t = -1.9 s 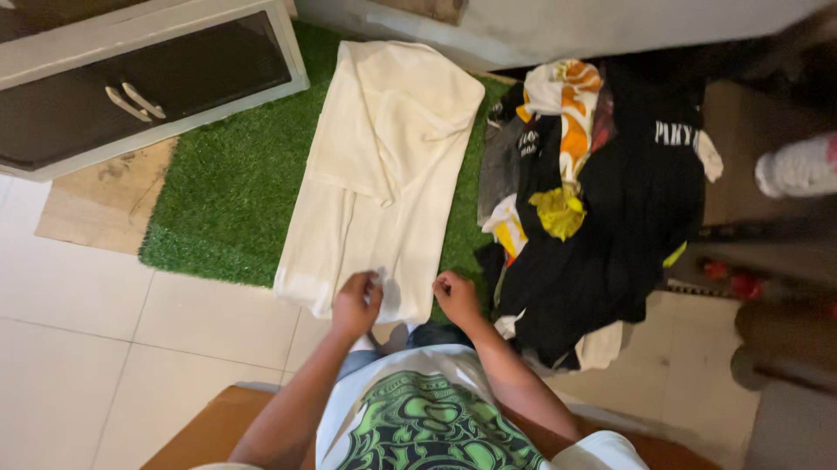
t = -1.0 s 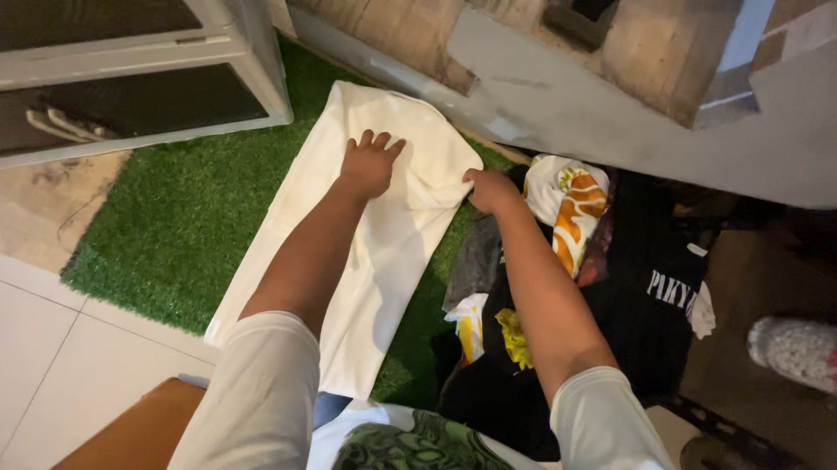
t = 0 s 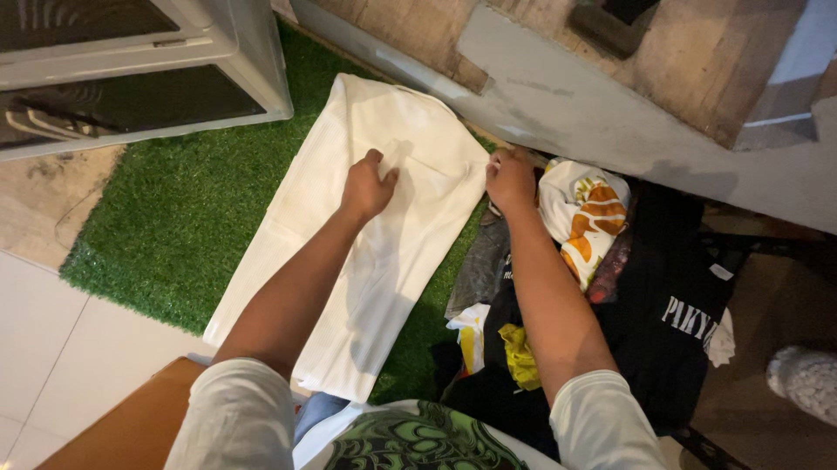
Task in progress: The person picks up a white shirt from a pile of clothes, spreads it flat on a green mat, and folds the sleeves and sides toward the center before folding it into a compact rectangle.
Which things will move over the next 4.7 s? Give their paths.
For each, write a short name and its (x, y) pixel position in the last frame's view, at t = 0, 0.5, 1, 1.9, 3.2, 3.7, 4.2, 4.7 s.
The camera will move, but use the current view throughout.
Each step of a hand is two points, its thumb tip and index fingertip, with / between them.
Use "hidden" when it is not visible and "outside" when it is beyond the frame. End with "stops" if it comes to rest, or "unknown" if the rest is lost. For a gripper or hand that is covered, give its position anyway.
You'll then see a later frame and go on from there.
left hand: (398, 170)/(381, 157) (379, 191)/(370, 179) (359, 174)/(349, 182) (355, 164)/(348, 158) (342, 250)/(336, 245) (330, 257)/(328, 245) (383, 272)/(380, 271) (408, 300)/(404, 291)
right hand: (484, 168)/(491, 166) (461, 175)/(462, 168) (494, 170)/(492, 158) (464, 175)/(468, 176) (476, 181)/(480, 168) (479, 180)/(487, 171) (486, 171)/(490, 165) (490, 167)/(497, 161)

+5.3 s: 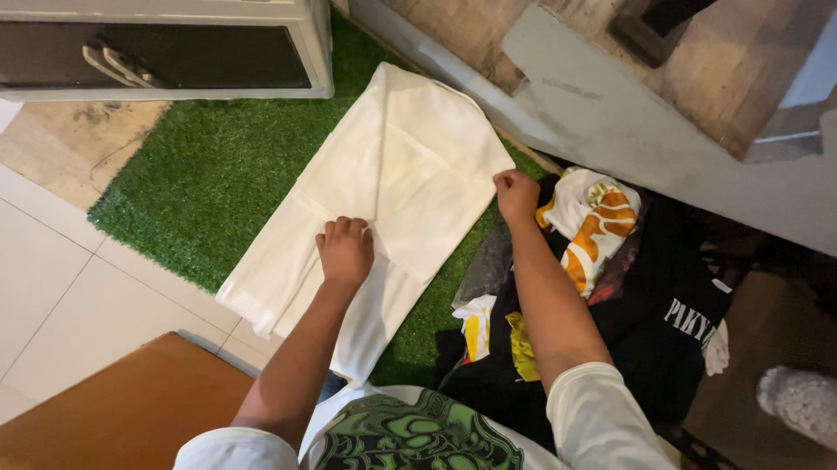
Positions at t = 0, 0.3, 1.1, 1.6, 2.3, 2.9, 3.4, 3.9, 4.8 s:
white collared shirt: (370, 219) (375, 213) (385, 206) (378, 202) (383, 201) (391, 199) (391, 199) (391, 199) (381, 204)
left hand: (367, 235)/(363, 226) (369, 231)/(364, 219) (329, 276)/(328, 252) (252, 282)/(243, 270) (255, 295)/(265, 284) (224, 278)/(219, 270) (269, 256)/(273, 248) (356, 101)/(371, 74) (388, 70)/(391, 55)
right hand: (496, 176)/(501, 178) (497, 181)/(509, 173) (391, 338)/(411, 314) (384, 335)/(396, 344) (377, 350)/(380, 350) (379, 358)/(387, 356) (397, 313)/(400, 311) (492, 197)/(495, 192) (500, 151)/(508, 149)

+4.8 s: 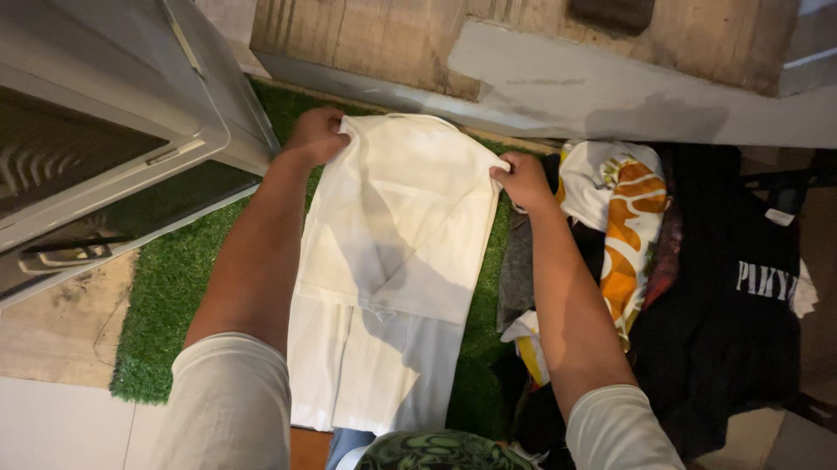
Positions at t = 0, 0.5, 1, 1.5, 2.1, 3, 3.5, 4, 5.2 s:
white collared shirt: (392, 272) (388, 279) (402, 294) (427, 295) (417, 318) (415, 303) (414, 315) (407, 312) (407, 313)
left hand: (347, 138)/(344, 120) (365, 138)/(364, 124) (364, 141)/(361, 124) (363, 94)/(361, 70) (328, 317)/(324, 304) (328, 349)/(320, 353) (327, 368)/(317, 358) (335, 274)/(325, 274) (412, 265)/(421, 233)
right hand: (492, 169)/(500, 162) (494, 171)/(517, 176) (531, 184)/(536, 176) (593, 145)/(611, 142) (519, 335)/(530, 319) (490, 369)/(497, 364) (492, 376)/(494, 372) (486, 315)/(498, 309) (404, 264)/(420, 233)

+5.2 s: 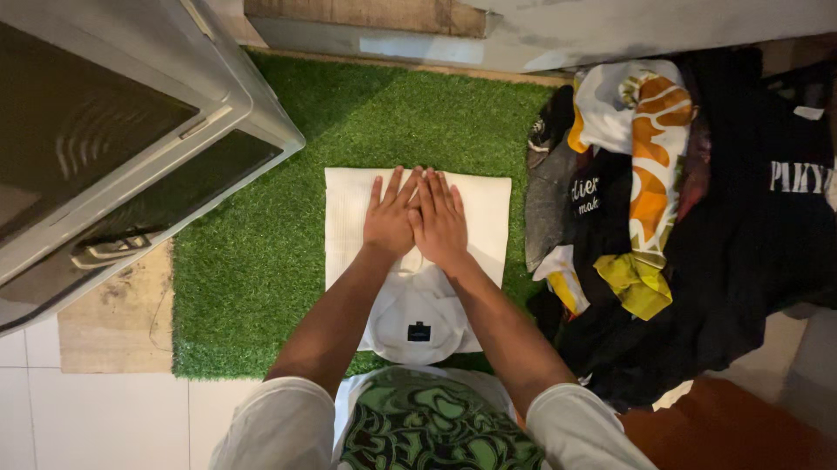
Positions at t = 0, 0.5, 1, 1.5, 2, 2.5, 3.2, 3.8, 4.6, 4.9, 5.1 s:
white collared shirt: (417, 261) (417, 261) (417, 261) (417, 261) (417, 261) (417, 261) (428, 234) (431, 268) (426, 253) stops
left hand: (420, 212)/(424, 178) (418, 215)/(413, 175) (359, 186)/(343, 151) (422, 226)/(417, 184) (397, 262)/(390, 220) (353, 283)/(338, 249) (352, 307)/(343, 312) (370, 334)/(356, 323) (412, 297)/(414, 280) (420, 319)/(430, 295) (418, 318)/(431, 300)
right hand: (412, 210)/(423, 178) (427, 212)/(443, 176) (486, 190)/(507, 165) (431, 216)/(441, 183) (473, 247)/(494, 217) (525, 283)/(542, 258) (512, 295)/(519, 297) (487, 322)/(499, 316) (454, 320)/(450, 305) (457, 324)/(446, 311) (454, 326)/(445, 315)

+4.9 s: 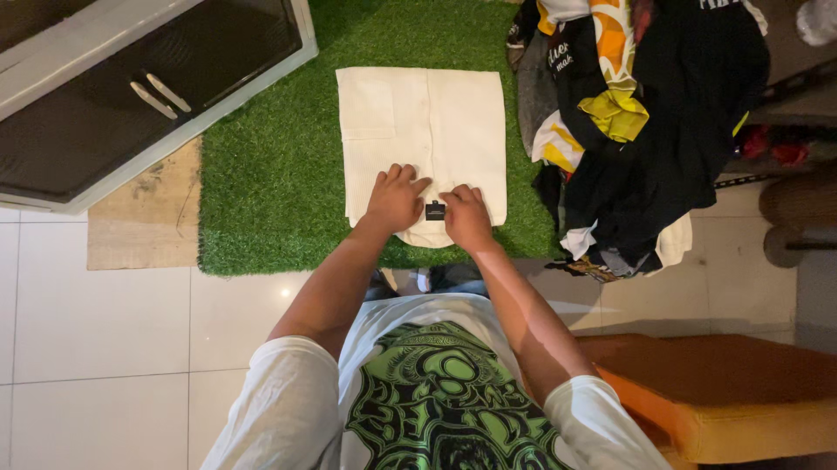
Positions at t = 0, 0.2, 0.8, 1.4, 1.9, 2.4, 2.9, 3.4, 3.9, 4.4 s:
white collared shirt: (422, 151) (422, 152) (420, 151) (417, 152) (419, 154) (424, 154) (424, 155) (421, 172) (421, 161) (421, 161)
left hand: (418, 202)/(427, 178) (416, 204)/(427, 187) (397, 225)/(382, 215) (391, 241)/(393, 226) (395, 236)/(412, 195) (404, 222)/(398, 199) (360, 220)/(349, 223) (370, 187)/(353, 163) (403, 153)/(402, 134) (414, 133)/(407, 102)
right hand: (451, 211)/(441, 197) (449, 211)/(440, 198) (453, 230)/(462, 230) (455, 235)/(457, 218) (458, 240)/(447, 206) (450, 241)/(445, 209) (504, 224)/(505, 224) (500, 208)/(505, 199) (445, 149)/(451, 129) (443, 138)/(449, 116)

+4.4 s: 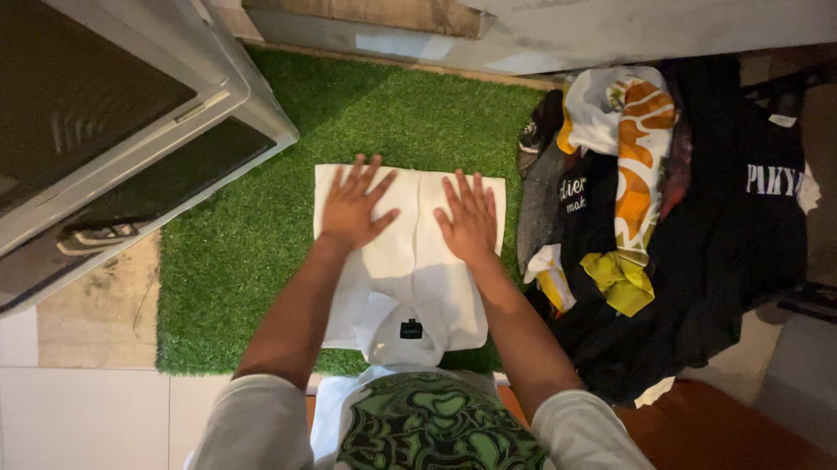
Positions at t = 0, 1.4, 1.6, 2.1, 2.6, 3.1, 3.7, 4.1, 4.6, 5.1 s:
white collared shirt: (408, 261) (447, 195) (451, 205) (416, 231) (410, 234) stops
left hand: (401, 210)/(395, 168) (344, 202)/(340, 173) (321, 284)/(316, 270) (329, 328)/(345, 312) (387, 310)/(395, 274) (374, 261)/(363, 216) (372, 192)/(369, 156) (395, 214)/(403, 178) (399, 288)/(403, 249) (340, 341)/(343, 313)
right hand: (435, 210)/(444, 179) (578, 202)/(612, 176) (595, 277)/(625, 269) (501, 322)/(496, 315) (404, 316)/(406, 286) (439, 253)/(453, 217) (456, 188)/(469, 155) (435, 205)/(442, 173) (437, 281)/(441, 249) (490, 333)/(502, 310)

